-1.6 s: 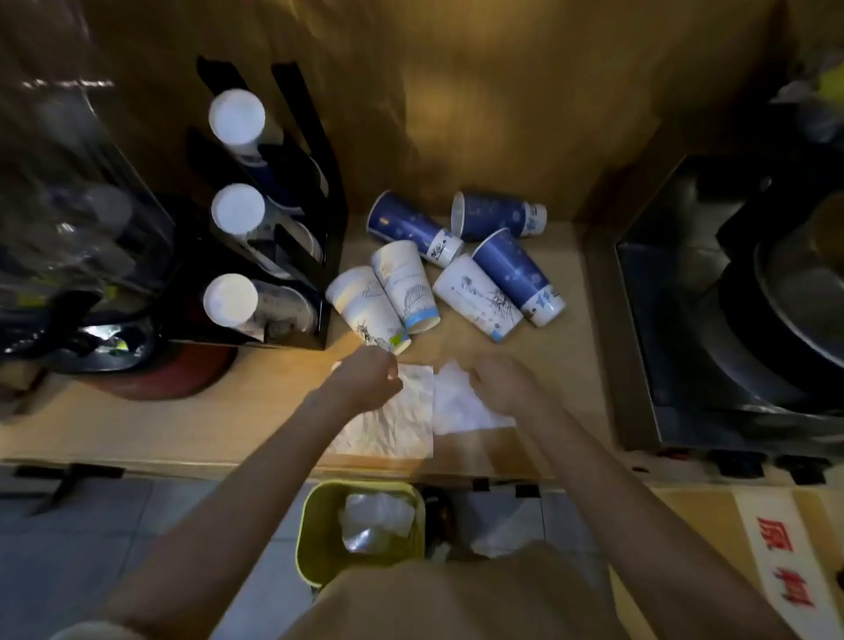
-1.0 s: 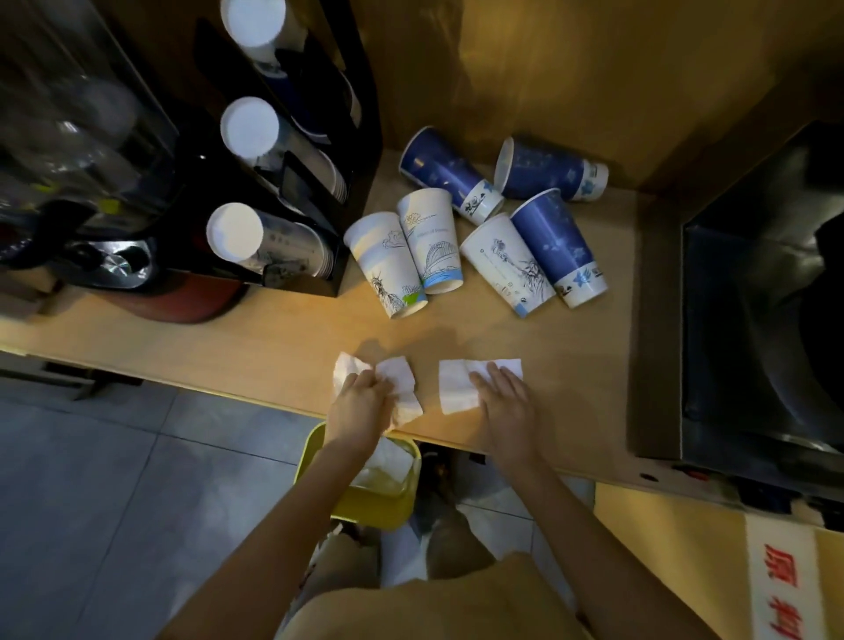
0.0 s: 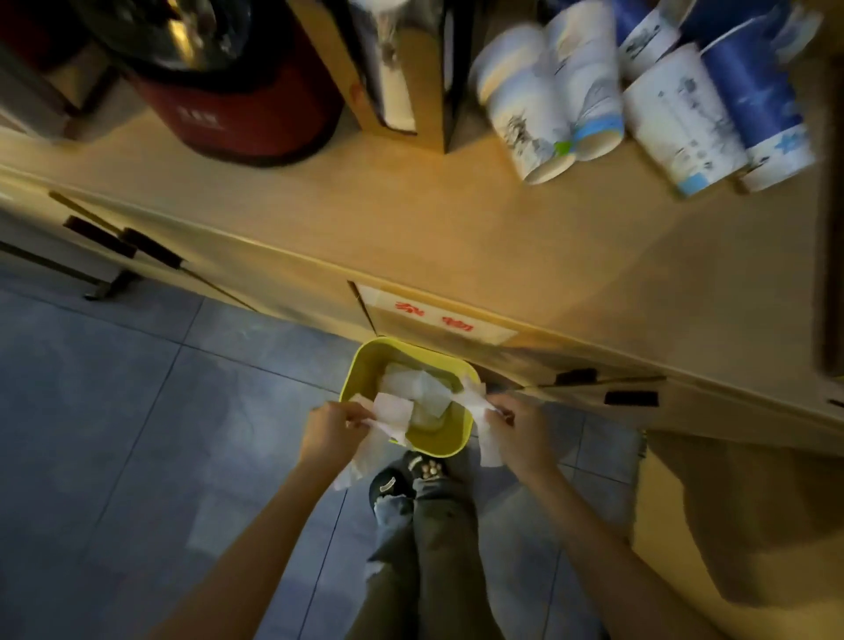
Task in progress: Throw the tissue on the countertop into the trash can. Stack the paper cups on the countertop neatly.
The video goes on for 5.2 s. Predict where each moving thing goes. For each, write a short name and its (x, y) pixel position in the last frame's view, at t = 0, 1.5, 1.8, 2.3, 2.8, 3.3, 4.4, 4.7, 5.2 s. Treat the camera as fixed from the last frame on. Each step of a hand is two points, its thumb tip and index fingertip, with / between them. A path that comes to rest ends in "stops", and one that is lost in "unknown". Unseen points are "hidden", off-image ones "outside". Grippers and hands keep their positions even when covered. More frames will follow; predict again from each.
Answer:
large crumpled white tissue: (377, 428) (402, 406) (402, 406) hidden hidden hidden hidden hidden hidden
small folded white tissue: (483, 416) (430, 411) (430, 411) hidden hidden hidden hidden hidden hidden
white paper cup with green and blue base: (525, 106) (525, 106) (525, 106) (525, 106) (526, 103) (522, 113) outside (758, 79) (684, 165)
white paper cup with blue base: (588, 77) (588, 77) (588, 77) (588, 77) (592, 74) (604, 55) (658, 188) (654, 211) (679, 203)
left hand: (363, 422)/(369, 416) (400, 345)/(396, 347) (458, 212)/(439, 219) (587, 66)/(547, 18) (570, 106)/(535, 121) (564, 116)/(535, 135) outside (835, 127)/(738, 59) (769, 198)/(712, 49)
right hand: (489, 416)/(477, 405) (431, 349)/(430, 354) (534, 247)/(527, 259) (742, 32)/(751, 14) (604, 101)/(603, 124) (613, 82)/(604, 102) (619, 234)/(658, 202) (646, 200)/(673, 186) (651, 219)/(666, 195)

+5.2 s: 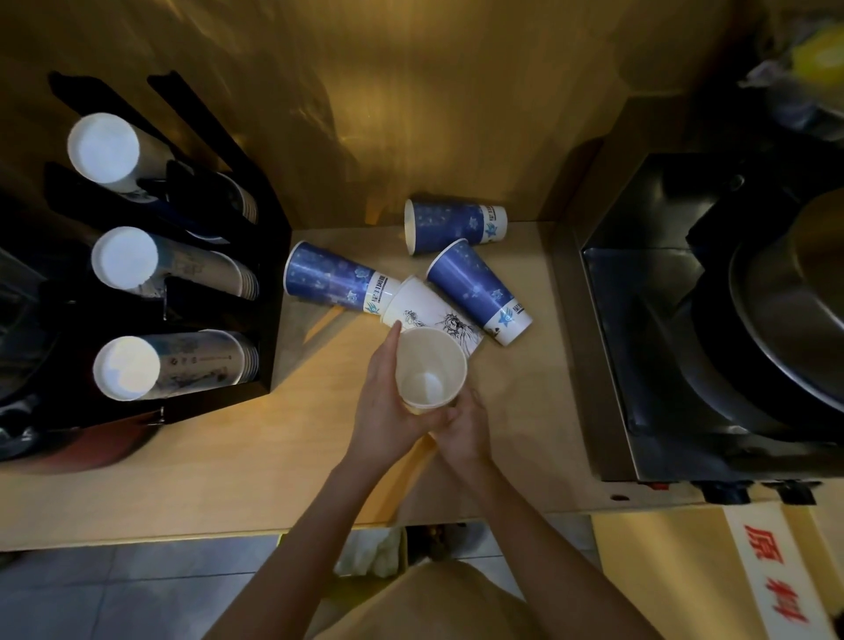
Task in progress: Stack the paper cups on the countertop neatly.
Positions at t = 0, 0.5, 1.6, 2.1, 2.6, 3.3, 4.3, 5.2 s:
white paper cup with blue base: (430, 406) hidden hidden hidden hidden (550, 368) (547, 351) (547, 351)
white paper cup with ink drawing: (430, 313) (430, 313) (434, 288) (424, 365) (545, 346) (566, 351) (565, 326) (565, 326)
blue paper cup: (340, 280) (340, 280) (340, 280) (340, 280) (340, 280) (340, 280) (328, 277) (342, 140)
blue paper cup: (477, 290) (477, 290) (477, 290) (477, 290) (477, 290) (477, 290) (460, 277) (399, 268)
left hand: (460, 414)/(394, 321) (451, 406)/(401, 328) (456, 407)/(391, 326) (456, 410)/(402, 353) (548, 391)/(522, 321) (521, 368)/(502, 325) (339, 269)/(329, 295) (389, 202)/(301, 140)
right hand: (424, 412)/(439, 378) (479, 336)/(477, 333) (437, 296)/(478, 217) (421, 403)/(454, 333) (531, 382)/(574, 327) (572, 316)/(589, 299) (439, 289)/(471, 260) (379, 297)/(419, 250)

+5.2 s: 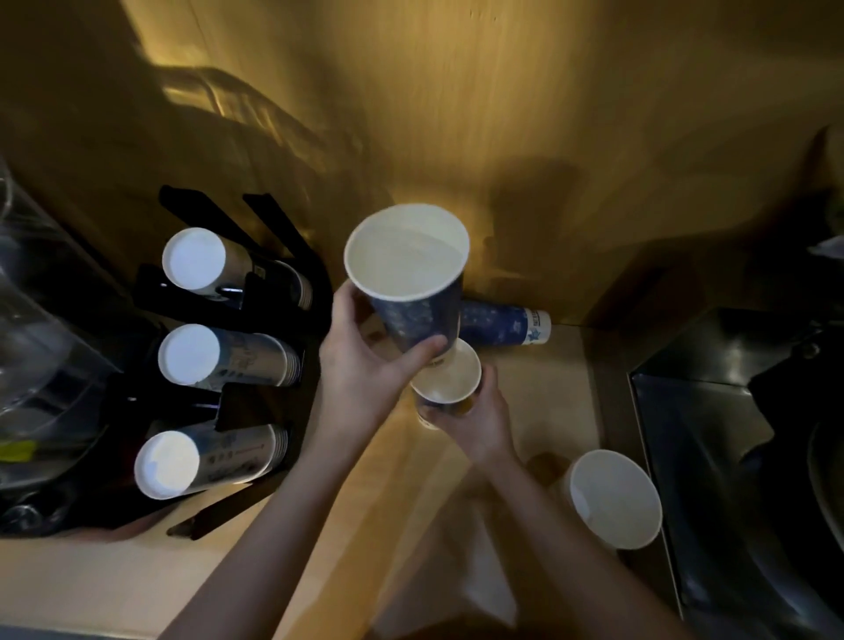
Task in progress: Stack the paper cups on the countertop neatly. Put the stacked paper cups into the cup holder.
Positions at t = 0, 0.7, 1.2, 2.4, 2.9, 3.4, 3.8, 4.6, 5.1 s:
blue paper cup: (414, 284) (447, 359) (457, 357) (457, 383) hidden hidden hidden hidden hidden
blue paper cup: (444, 383) (446, 398) hidden hidden (450, 408) (376, 360) (287, 301) (100, 184) (159, 202)
blue paper cup: (501, 323) (501, 323) (494, 320) (449, 308) (450, 365) (415, 356) hidden hidden hidden
left hand: (450, 342)/(372, 271) (484, 402)/(429, 326) (470, 412)/(430, 336) (476, 414)/(443, 339) (477, 408)/(438, 346) (428, 411)/(395, 322) (288, 406)/(342, 366) (27, 155)/outside (150, 181)/(77, 80)
right hand: (419, 406)/(464, 360) (419, 407)/(461, 359) (483, 334)/(478, 313) (448, 331)/(488, 241) (448, 405)/(480, 340) (461, 349)/(444, 398) (310, 351)/(300, 368) (142, 289)/(188, 186) (152, 262)/(189, 166)

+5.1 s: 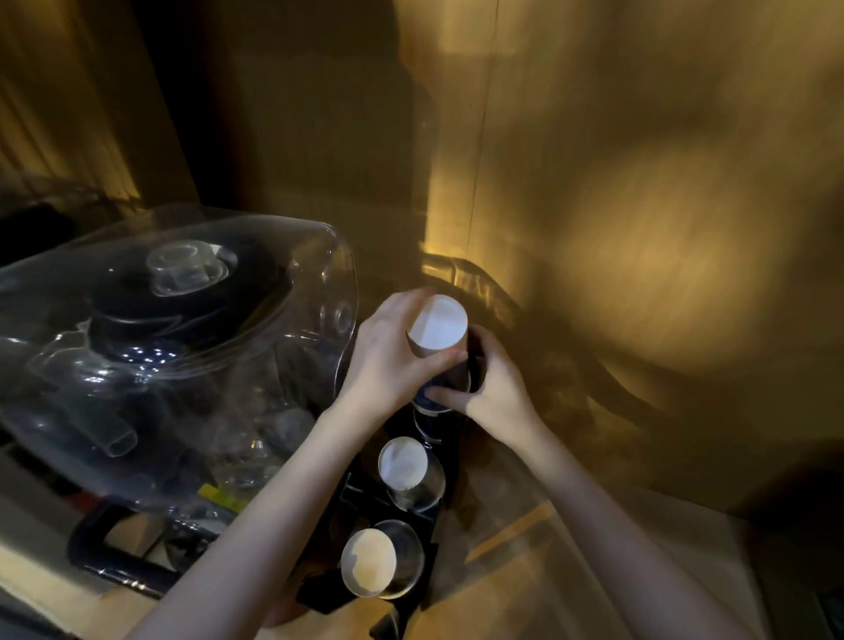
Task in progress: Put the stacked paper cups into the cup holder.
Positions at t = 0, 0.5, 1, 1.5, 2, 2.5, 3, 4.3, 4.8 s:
white paper cup with blue base: hidden hidden hidden hidden outside (687, 597) (552, 582) (365, 569) (375, 569)
blue paper cup: (439, 351) (438, 372) (442, 371) (435, 390) stops
left hand: (466, 347)/(437, 282) (459, 386)/(434, 334) (463, 385)/(437, 333) (676, 565)/(662, 508) outside (691, 608)/outside outside/(521, 554) (373, 585)/(360, 511) (382, 588)/(370, 519)
right hand: (423, 391)/(455, 327) (437, 400)/(451, 352) (450, 418)/(464, 363) (687, 590)/(708, 534) outside outside outside/(576, 597) (370, 574)/(384, 514) (383, 578)/(382, 537)

